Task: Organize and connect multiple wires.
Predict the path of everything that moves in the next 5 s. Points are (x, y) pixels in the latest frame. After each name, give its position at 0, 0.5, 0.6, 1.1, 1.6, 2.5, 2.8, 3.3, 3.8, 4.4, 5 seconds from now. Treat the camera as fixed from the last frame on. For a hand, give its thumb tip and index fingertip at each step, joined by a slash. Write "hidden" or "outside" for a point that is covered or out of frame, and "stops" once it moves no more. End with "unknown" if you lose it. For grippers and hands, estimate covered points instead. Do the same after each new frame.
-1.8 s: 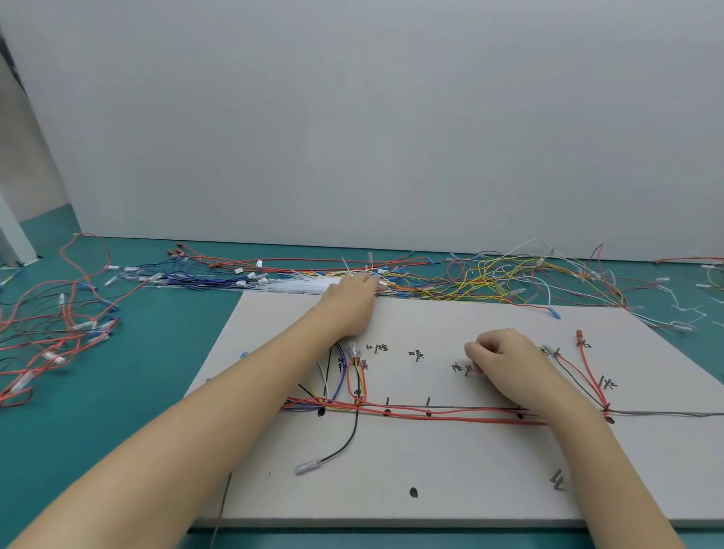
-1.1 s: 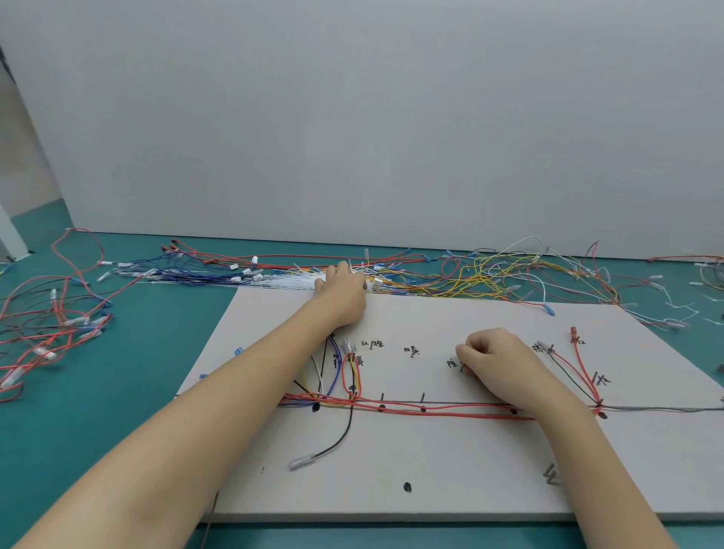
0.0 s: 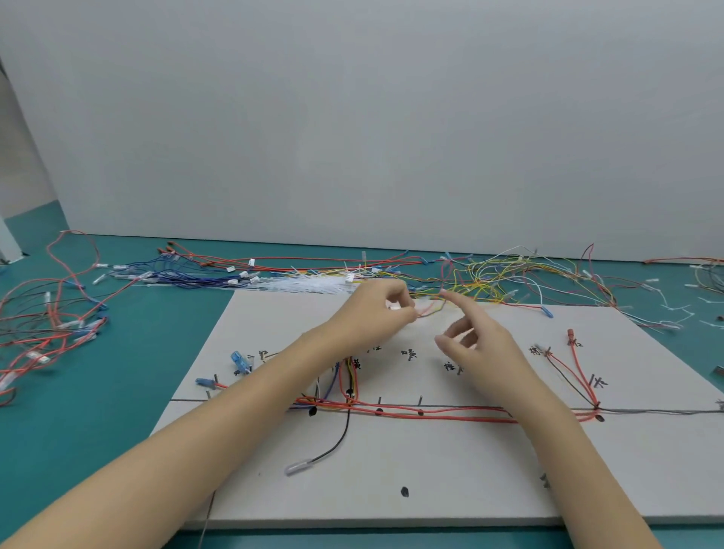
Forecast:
multicolored wire harness with white connector: (436, 303) (458, 314) (455, 317) (414, 356) (432, 330) (417, 363) (457, 344) (478, 321) (461, 337) (471, 330) (437, 339)
left hand: (414, 309)/(409, 315) (433, 327)/(448, 304) (444, 330)/(455, 331) (435, 277)/(430, 282) (418, 277)/(406, 239) (425, 320)/(448, 290) (426, 310)/(426, 279) (422, 323)/(436, 279) (452, 306)/(456, 289) (418, 271)/(424, 267) (420, 283)/(425, 272)
right hand: (436, 334)/(433, 293) (437, 313)/(418, 310) (428, 318)/(405, 320) (444, 360)/(424, 398) (478, 300)/(461, 296) (414, 336)/(418, 338) (437, 317)/(424, 326) (488, 291)/(468, 290) (451, 309)/(441, 316) (472, 303)/(459, 306) (458, 299)/(442, 308)

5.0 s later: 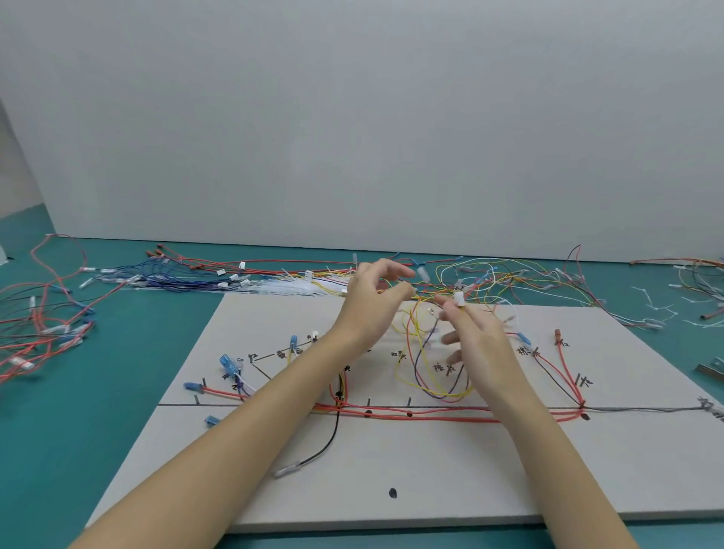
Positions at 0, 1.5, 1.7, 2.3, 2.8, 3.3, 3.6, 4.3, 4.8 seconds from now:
multicolored wire harness with white connector: (425, 340) (390, 300) (391, 299) (407, 321) (410, 333) (406, 338) (401, 344) (404, 343) (398, 337)
left hand: (409, 284)/(414, 274) (332, 237)/(354, 241) (354, 225)/(396, 241) (389, 270)/(408, 293) (400, 283)/(417, 303) (427, 298)/(423, 336) (429, 318)/(428, 324) (423, 329)/(423, 332) (402, 322)/(403, 326)
right hand: (446, 300)/(431, 309) (412, 310)/(403, 297) (419, 311)/(412, 310) (438, 304)/(442, 283) (439, 342)/(426, 285) (410, 356)/(425, 336) (430, 356)/(422, 355) (454, 318)/(440, 302) (461, 301)/(454, 302)

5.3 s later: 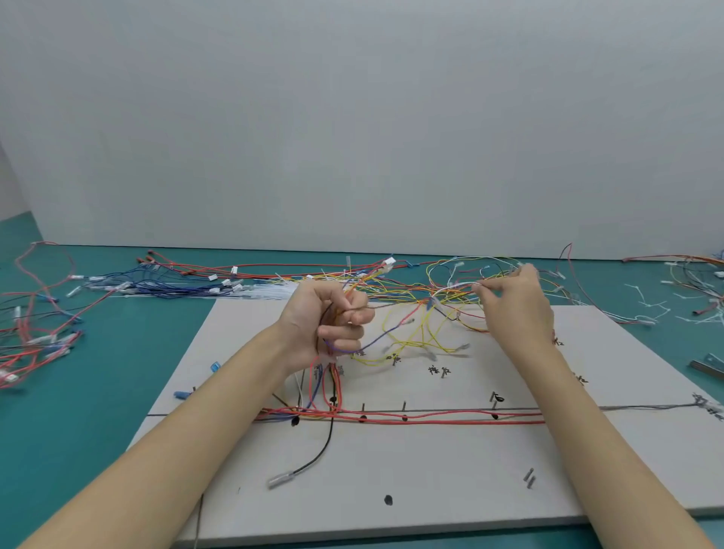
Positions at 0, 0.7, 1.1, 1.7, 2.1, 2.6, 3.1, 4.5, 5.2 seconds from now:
multicolored wire harness with white connector: (390, 326) (390, 338) (391, 352) (369, 356) (323, 343) (305, 338) (311, 350) (329, 403) (326, 479)
left hand: (349, 311)/(345, 308) (393, 306)/(403, 314) (414, 364)/(441, 371) (355, 350)/(340, 349) (305, 264)/(275, 296) (262, 220)/(255, 269) (279, 294)/(284, 306) (343, 324)/(327, 387) (411, 386)/(405, 403)
right hand: (478, 282)/(476, 283) (448, 307)/(439, 296) (461, 287)/(444, 277) (472, 292)/(468, 278) (480, 288)/(476, 276) (494, 307)/(502, 301) (368, 363)/(364, 356) (413, 306)/(412, 311) (374, 485)/(361, 474)

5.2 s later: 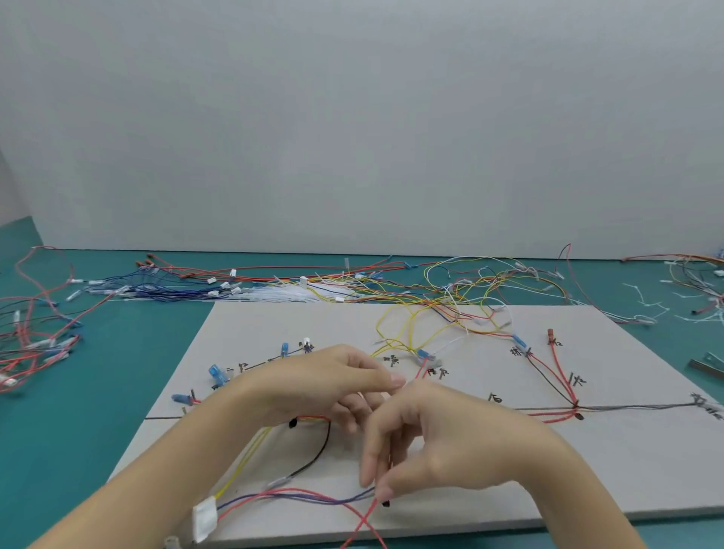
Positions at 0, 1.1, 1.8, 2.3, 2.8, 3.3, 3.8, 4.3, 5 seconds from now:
multicolored wire harness with white connector: (322, 481) (358, 475) (346, 486) (325, 489) (327, 490) (336, 480) (327, 475) (322, 468) (321, 457)
left hand: (408, 388)/(402, 404) (378, 356)/(375, 349) (400, 347)/(390, 339) (392, 327)/(385, 335) (380, 310)/(375, 321) (372, 301)/(369, 312) (381, 312)/(385, 315) (351, 272)/(350, 283) (325, 276)/(349, 262)
right hand: (370, 486)/(358, 476) (419, 352)/(413, 350) (432, 359)/(446, 376) (405, 470)/(383, 476) (433, 362)/(438, 348) (455, 296)/(454, 297) (408, 326)/(417, 321) (422, 328)/(425, 330) (430, 314)/(421, 312)

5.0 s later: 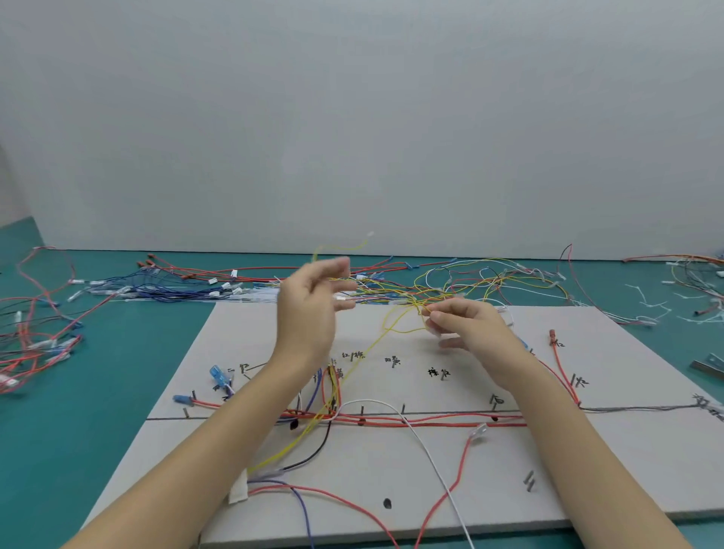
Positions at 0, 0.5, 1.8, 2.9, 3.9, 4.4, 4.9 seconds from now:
multicolored wire harness with white connector: (322, 458) (331, 452) (320, 410) (341, 425) (387, 350) (393, 383) (327, 385)
left hand: (326, 277)/(350, 263) (381, 304)/(383, 315) (257, 235)/(272, 238) (410, 280)/(422, 287) (348, 316)/(365, 304) (341, 297)/(352, 273) (286, 259)/(298, 227)
right hand: (432, 315)/(423, 313) (423, 326)/(424, 305) (412, 301)/(408, 320) (353, 333)/(349, 377) (484, 266)/(467, 242) (417, 277)/(439, 219) (448, 263)/(450, 235)

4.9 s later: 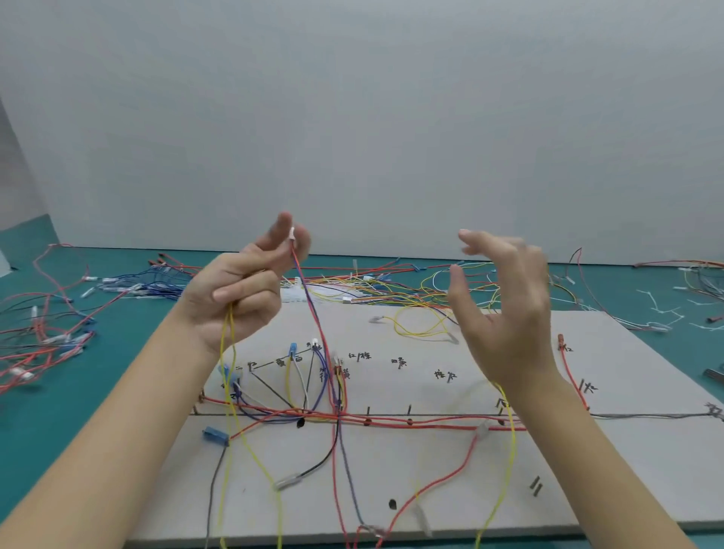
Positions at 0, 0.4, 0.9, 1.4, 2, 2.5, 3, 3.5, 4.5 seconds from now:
multicolored wire harness with white connector: (334, 385) (362, 378) (369, 379) (376, 377) (370, 348) (386, 375) (396, 367) (410, 366) (356, 347)
left hand: (296, 259)/(308, 227) (355, 280)/(372, 259) (368, 306)/(379, 282) (373, 319)/(369, 286) (319, 299)/(342, 287) (340, 278)/(350, 301) (374, 317)/(361, 339) (438, 347)/(432, 345) (384, 304)/(389, 295)
right hand: (457, 265)/(459, 237) (372, 302)/(352, 318) (362, 314)/(362, 319) (366, 313)/(371, 320) (444, 291)/(397, 281) (450, 257)/(437, 256) (471, 252)/(454, 293) (468, 255)/(469, 282) (397, 444)/(392, 485)

